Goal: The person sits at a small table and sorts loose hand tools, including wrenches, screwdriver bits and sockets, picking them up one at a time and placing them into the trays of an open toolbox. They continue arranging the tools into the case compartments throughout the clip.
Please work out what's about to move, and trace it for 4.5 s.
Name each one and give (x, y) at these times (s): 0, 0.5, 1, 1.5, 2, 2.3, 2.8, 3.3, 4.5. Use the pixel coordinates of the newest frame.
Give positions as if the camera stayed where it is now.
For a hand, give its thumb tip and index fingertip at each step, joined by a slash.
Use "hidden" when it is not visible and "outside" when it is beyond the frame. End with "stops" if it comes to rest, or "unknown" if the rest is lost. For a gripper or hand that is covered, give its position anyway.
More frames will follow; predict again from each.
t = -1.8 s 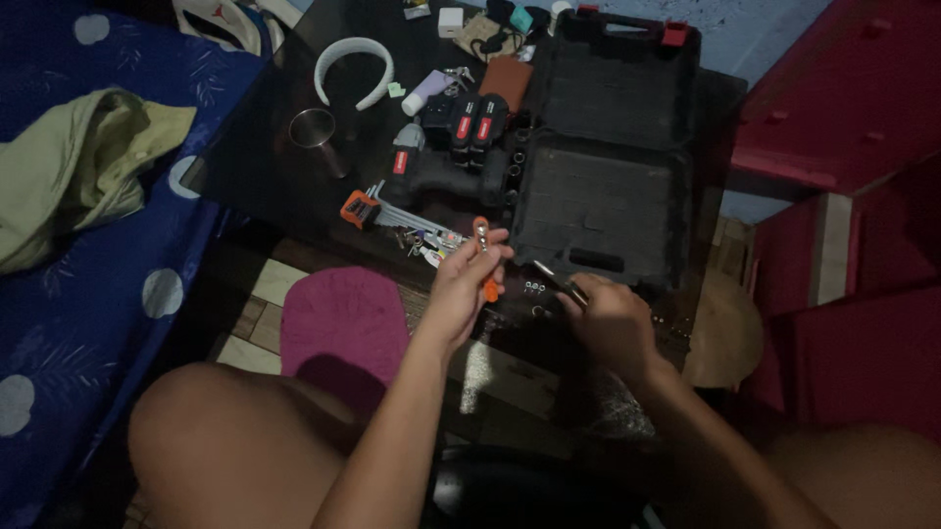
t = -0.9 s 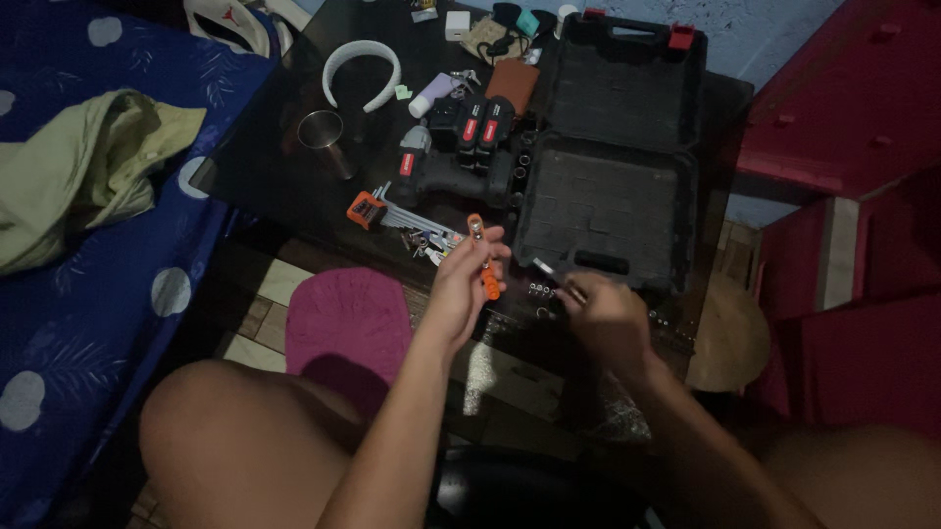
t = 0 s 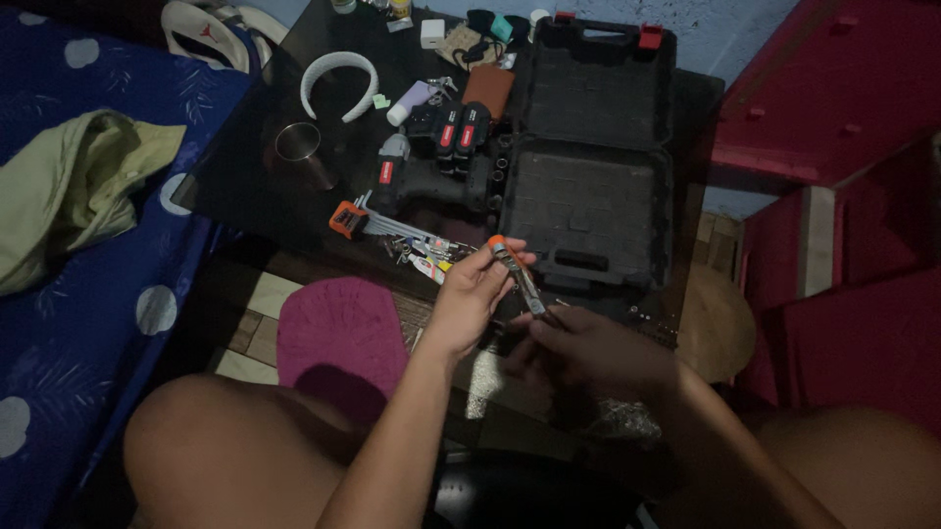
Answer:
orange socket holder rail: (507, 259) (491, 258) (497, 264) (517, 270) (481, 259) (469, 255) (468, 255) (492, 264) (507, 270)
long-nose pliers: (537, 304) (524, 307) (542, 314) (596, 272) (576, 275) (549, 292) (541, 292) (563, 285) (536, 306)
left hand: (505, 262)/(521, 245) (495, 261)/(508, 247) (506, 286)/(514, 272) (545, 287)/(546, 277) (514, 266)/(511, 256) (489, 254)/(493, 259) (488, 251)/(494, 257) (484, 246)/(505, 229) (508, 271)/(524, 259)
right hand: (537, 323)/(516, 330) (523, 332)/(532, 356) (538, 343)/(549, 359) (576, 287)/(561, 300) (564, 292)/(569, 299) (556, 303)/(557, 304) (551, 301)/(554, 296) (548, 305)/(532, 310) (530, 320)/(543, 343)

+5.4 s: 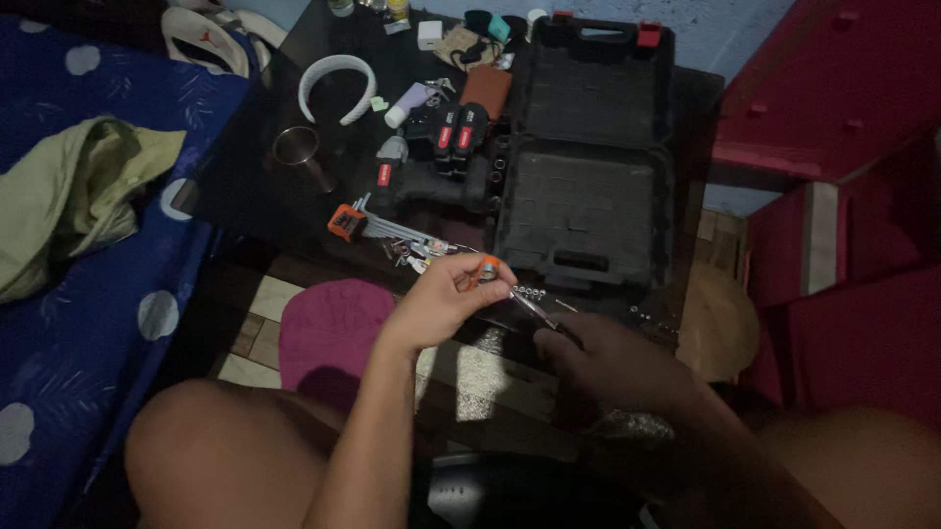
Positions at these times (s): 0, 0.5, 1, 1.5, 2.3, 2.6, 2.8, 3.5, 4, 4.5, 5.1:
orange socket holder rail: (484, 272) (503, 266) (480, 257) (475, 256) (487, 268) (501, 264) (510, 261) (465, 240) (487, 271) (521, 278) (497, 269)
long-nose pliers: (543, 316) (589, 263) (570, 275) (550, 285) (569, 273) (566, 282) (540, 301) (535, 305) (543, 306) (596, 260) (559, 284)
small chrome socket: hidden (540, 270) hidden hidden (552, 293) stops
left hand: (508, 287)/(512, 285) (539, 281)/(538, 266) (510, 252)/(512, 248) (502, 251)/(503, 254) (474, 239)/(501, 224) (494, 246)/(510, 224) (507, 251)/(522, 227) (458, 241)/(477, 228) (509, 285)/(514, 276) (561, 291)/(561, 273) (528, 266)/(530, 265)
right hand: (539, 337)/(536, 356) (565, 278)/(548, 290) (567, 295)/(572, 293) (558, 290)/(560, 287) (565, 286)/(564, 294) (556, 307)/(537, 303) (536, 323)/(513, 318) (539, 338)/(539, 329) (542, 337)/(546, 334) (568, 276)/(560, 299) (569, 289)/(578, 297)

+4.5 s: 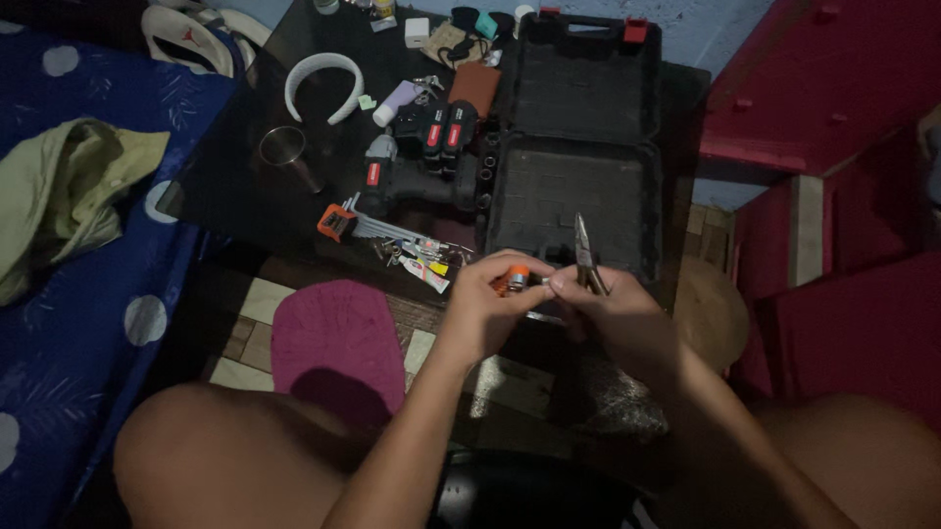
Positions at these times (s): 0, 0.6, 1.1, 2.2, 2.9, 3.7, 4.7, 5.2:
orange socket holder rail: (512, 279) (488, 271) (482, 266) (502, 268) (492, 279) (494, 273) (456, 289) (483, 276)
long-nose pliers: (585, 260) (550, 285) (552, 286) (538, 294) (521, 303) (519, 306) (520, 319) (578, 270)
small chrome socket: hidden hidden hidden hidden (496, 267) (495, 271) (486, 289) (526, 277)
left hand: (551, 291)/(551, 273) (518, 267)/(520, 266) (510, 261)/(513, 263) (497, 255)/(510, 231) (492, 272)/(510, 255) (492, 275)/(510, 260) (473, 270)/(487, 266) (523, 291)/(524, 271)
right hand: (558, 277)/(550, 300) (559, 289)/(568, 297) (556, 303)/(564, 302) (540, 321)/(516, 323) (529, 315)/(522, 336) (524, 319)/(518, 352) (520, 349)/(527, 362) (556, 293)/(541, 302)

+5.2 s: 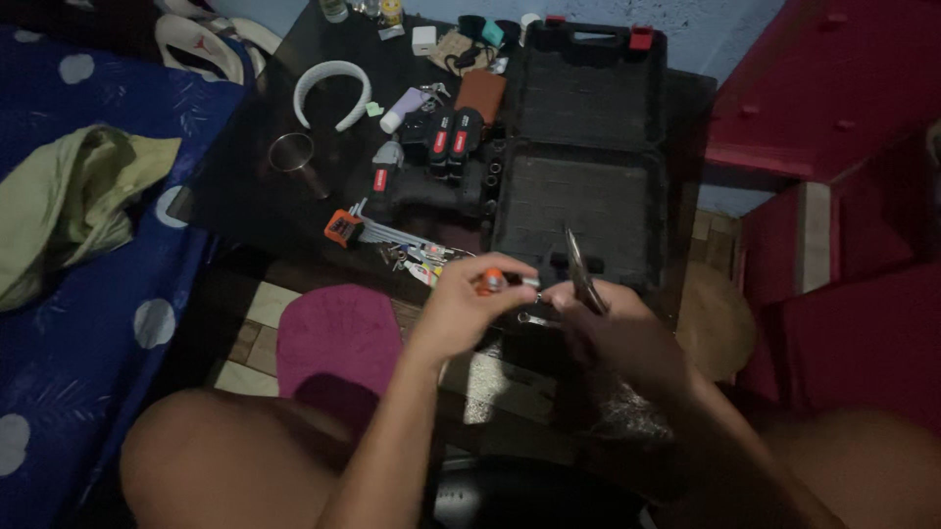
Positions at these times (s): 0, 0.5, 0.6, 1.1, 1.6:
long-nose pliers: (582, 276) (577, 282) (569, 294) (559, 297) (575, 278)
left hand: (528, 297)/(529, 278) (508, 267)/(509, 261) (504, 265)/(504, 263) (504, 265)/(507, 265) (466, 250)/(501, 245)
right hand: (560, 299)/(545, 308) (579, 306)/(580, 310) (574, 311)/(577, 314) (578, 312)/(576, 313) (570, 296)/(575, 308)

